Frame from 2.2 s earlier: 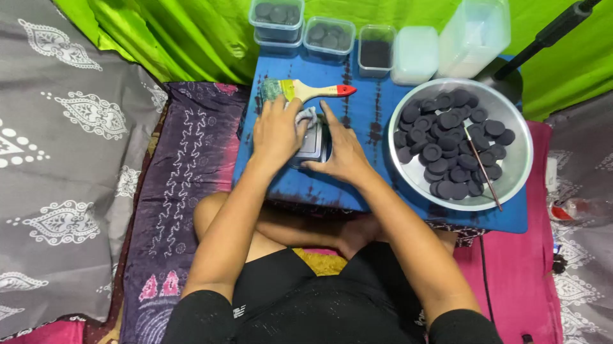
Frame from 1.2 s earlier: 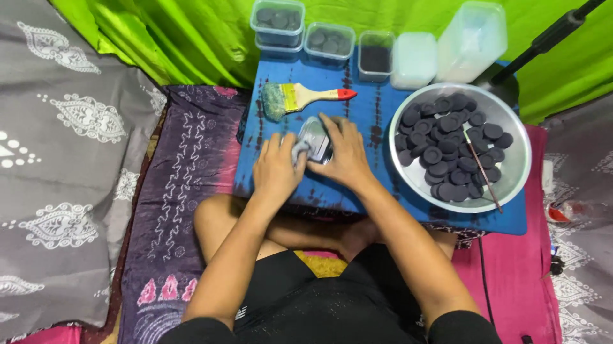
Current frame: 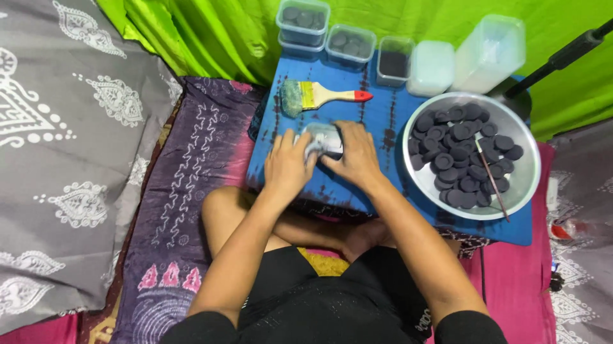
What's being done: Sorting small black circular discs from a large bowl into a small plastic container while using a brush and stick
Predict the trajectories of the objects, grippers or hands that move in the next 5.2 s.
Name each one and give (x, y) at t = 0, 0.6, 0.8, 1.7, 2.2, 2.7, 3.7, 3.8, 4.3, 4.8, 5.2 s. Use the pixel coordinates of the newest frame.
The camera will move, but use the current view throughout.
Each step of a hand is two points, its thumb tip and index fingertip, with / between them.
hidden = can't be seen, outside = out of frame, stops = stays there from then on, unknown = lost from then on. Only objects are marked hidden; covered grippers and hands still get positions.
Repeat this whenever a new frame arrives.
checkered cloth: (308, 148) (311, 123) (306, 116) (308, 143) (311, 123) (318, 125) (317, 129) (320, 137) (305, 134) (303, 124) (302, 123)
left hand: (314, 152)/(308, 136) (320, 137)/(321, 123) (307, 124)/(303, 111) (322, 159)/(319, 148) (319, 125)/(312, 119) (325, 126)/(318, 120) (327, 128)/(320, 122) (326, 137)/(321, 127) (312, 134)/(304, 128) (309, 139)/(306, 132) (311, 138)/(307, 135)
right hand: (321, 159)/(333, 123) (321, 160)/(334, 126) (320, 161)/(333, 124) (324, 166)/(335, 105) (321, 168)/(331, 107) (320, 168)/(341, 100) (332, 173)/(330, 119) (329, 177)/(330, 119) (330, 160)/(343, 123) stops

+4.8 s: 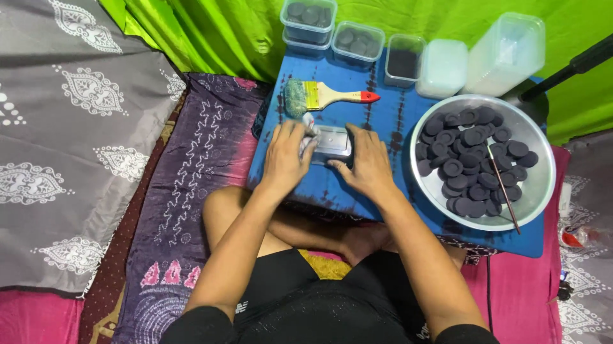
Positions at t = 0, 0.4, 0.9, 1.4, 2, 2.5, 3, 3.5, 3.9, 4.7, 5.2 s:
lidded clear container of black discs: (330, 144) (330, 148) (325, 148) (326, 148) (327, 141) (331, 149) (367, 155) (373, 145) (364, 135) (366, 27) (363, 25)
checkered cloth: (306, 130) (305, 129) (304, 132) (300, 125) (308, 141) (323, 136) (301, 138) stops
left hand: (313, 144)/(309, 137) (315, 143)/(310, 140) (312, 134)/(304, 128) (315, 136)/(307, 132) (329, 158)/(327, 146) (331, 135)/(326, 126) (340, 170)/(354, 121) (369, 152)/(359, 106) (359, 142)/(341, 98) (347, 62)/(349, 27) (346, 56)/(347, 26)
right hand: (331, 165)/(347, 126) (331, 169)/(344, 128) (325, 169)/(340, 134) (321, 169)/(339, 137) (328, 165)/(344, 139) (322, 178)/(333, 114) (392, 141)/(379, 133) (393, 167)/(398, 131) (367, 169)/(381, 131) (390, 28)/(398, 12) (385, 32)/(392, 12)

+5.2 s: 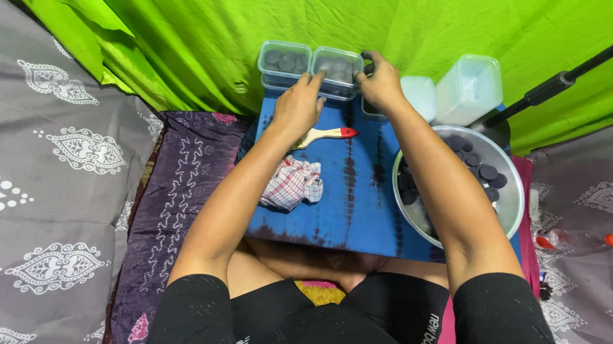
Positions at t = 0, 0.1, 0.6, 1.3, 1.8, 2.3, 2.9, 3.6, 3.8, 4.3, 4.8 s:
checkered cloth: (292, 183) (292, 183) (292, 183) (292, 183) (292, 183) (292, 183) (302, 183) (289, 182) (271, 178) (379, 240) (539, 252)
wide paintbrush with red tip: (310, 137) (310, 137) (310, 137) (310, 137) (310, 137) (310, 137) (310, 137) (310, 137) (310, 137) (310, 137) (307, 149)
left hand: (323, 100)/(322, 72) (323, 99)/(322, 72) (277, 81)/(259, 38) (278, 92)/(260, 39) (253, 119)/(233, 88) (307, 208)/(299, 172) (296, 206)/(293, 174) (329, 211)/(328, 188) (281, 199)/(294, 171) (343, 183)/(344, 170) (314, 163)/(320, 149)
right hand: (357, 72)/(362, 54) (358, 73)/(362, 55) (336, 108)/(345, 53) (347, 107)/(342, 61) (420, 140)/(422, 105) (515, 235)/(518, 228) (525, 235)/(535, 214) (506, 227)/(514, 209) (445, 216)/(441, 202) (376, 248)/(385, 216) (562, 256)/(559, 235)

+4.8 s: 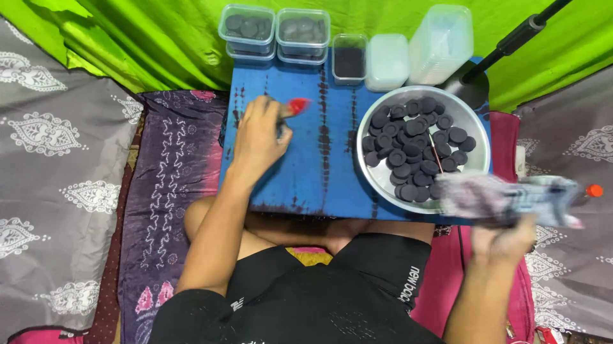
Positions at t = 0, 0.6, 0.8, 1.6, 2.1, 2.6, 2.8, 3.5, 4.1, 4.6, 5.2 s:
checkered cloth: (506, 200) (513, 159) (505, 157) (496, 160) (495, 159) (496, 161) (497, 161) (437, 108) (297, 102) (307, 111) (307, 111)
wide paintbrush with red tip: (273, 114) (295, 150) (332, 184) (323, 143) (228, 75) (183, 93) (152, 123) (173, 140) (186, 157) (254, 149) (257, 143)
left hand: (282, 127)/(286, 112) (309, 156)/(304, 145) (346, 199)/(344, 177) (333, 160)/(331, 141) (250, 82)/(236, 80) (207, 101)/(191, 94) (176, 120)/(159, 114) (209, 155)/(192, 151) (190, 162)/(183, 145) (236, 148)/(255, 121) (247, 128)/(257, 115)
right hand: (527, 201)/(527, 182) (521, 162)/(540, 157) (509, 162)/(512, 162) (499, 166)/(520, 168) (498, 165)/(515, 163) (500, 167)/(513, 168) (500, 166)/(515, 168) (444, 112)/(454, 108) (316, 131)/(301, 93) (445, 73)/(450, 48) (453, 61)/(452, 52)

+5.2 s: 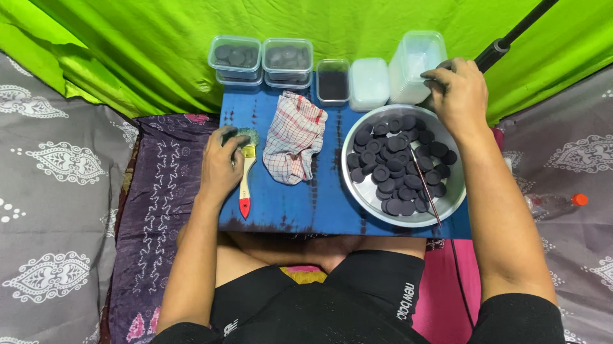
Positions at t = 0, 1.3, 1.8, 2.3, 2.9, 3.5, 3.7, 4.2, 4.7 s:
checkered cloth: (293, 138) (293, 138) (293, 138) (293, 138) (293, 138) (275, 134) (276, 132) (328, 138) (512, 66)
metal bowl of black discs: (404, 165) (404, 165) (392, 168) (355, 169) stops
empty clear plastic container: (422, 54) (278, 200) (308, 191) (280, 171) (259, 146) (211, 169) (216, 172) (217, 175) (223, 173)
left hand: (236, 150)/(245, 138) (254, 210)/(272, 179) (287, 191)/(299, 171) (260, 174)/(267, 155) (250, 143)/(243, 124) (195, 180)/(198, 156) (200, 182)/(202, 159) (198, 182)/(203, 159) (209, 184)/(211, 160)
right hand: (428, 82)/(426, 75) (452, 173)/(452, 160) (450, 180)/(456, 167) (412, 184)/(418, 166) (381, 186)/(367, 184) (280, 132)/(291, 114) (276, 122)/(282, 119) (342, 133)/(346, 108) (518, 75)/(540, 56)

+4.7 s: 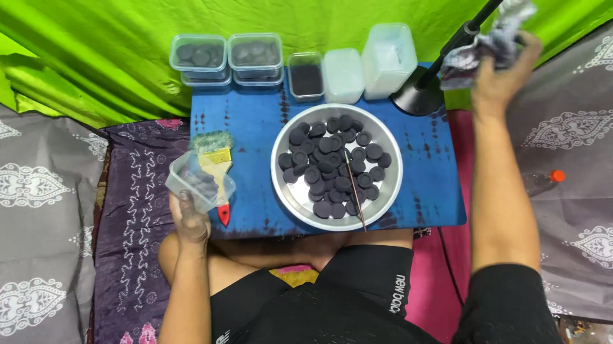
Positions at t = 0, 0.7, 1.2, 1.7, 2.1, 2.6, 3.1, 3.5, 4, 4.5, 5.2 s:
checkered cloth: (487, 48) (431, 82) (458, 39) (461, 83) (421, 125) (421, 131) stops
thin brown stick brush: (354, 189) (354, 189) (354, 189) (354, 189) (354, 189) (353, 189) (347, 186) (355, 185) (387, 146) (421, 136) (362, 127)
empty clear plastic container: (199, 181) (203, 181) (204, 180) (203, 180) (259, 184) (269, 175) (245, 186) (243, 174) (232, 177) (271, 152) (309, 109)
left hand: (185, 194)/(186, 167) (191, 189)/(188, 163) (192, 189)/(189, 163) (189, 192)/(187, 161) (237, 191)/(245, 165) (253, 179)/(253, 158) (243, 191)/(222, 157) (243, 179)/(223, 150) (227, 184)/(208, 152) (254, 164)/(251, 115) (298, 100)/(312, 71)
right hand: (493, 57)/(513, 36) (433, 85)/(438, 67) (468, 58)/(471, 30) (479, 91)/(479, 77) (421, 155)/(420, 136) (360, 194)/(349, 184) (359, 186)/(352, 178) (356, 186)/(354, 181) (373, 151)/(376, 151) (431, 126)/(422, 134) (347, 126)/(342, 117)

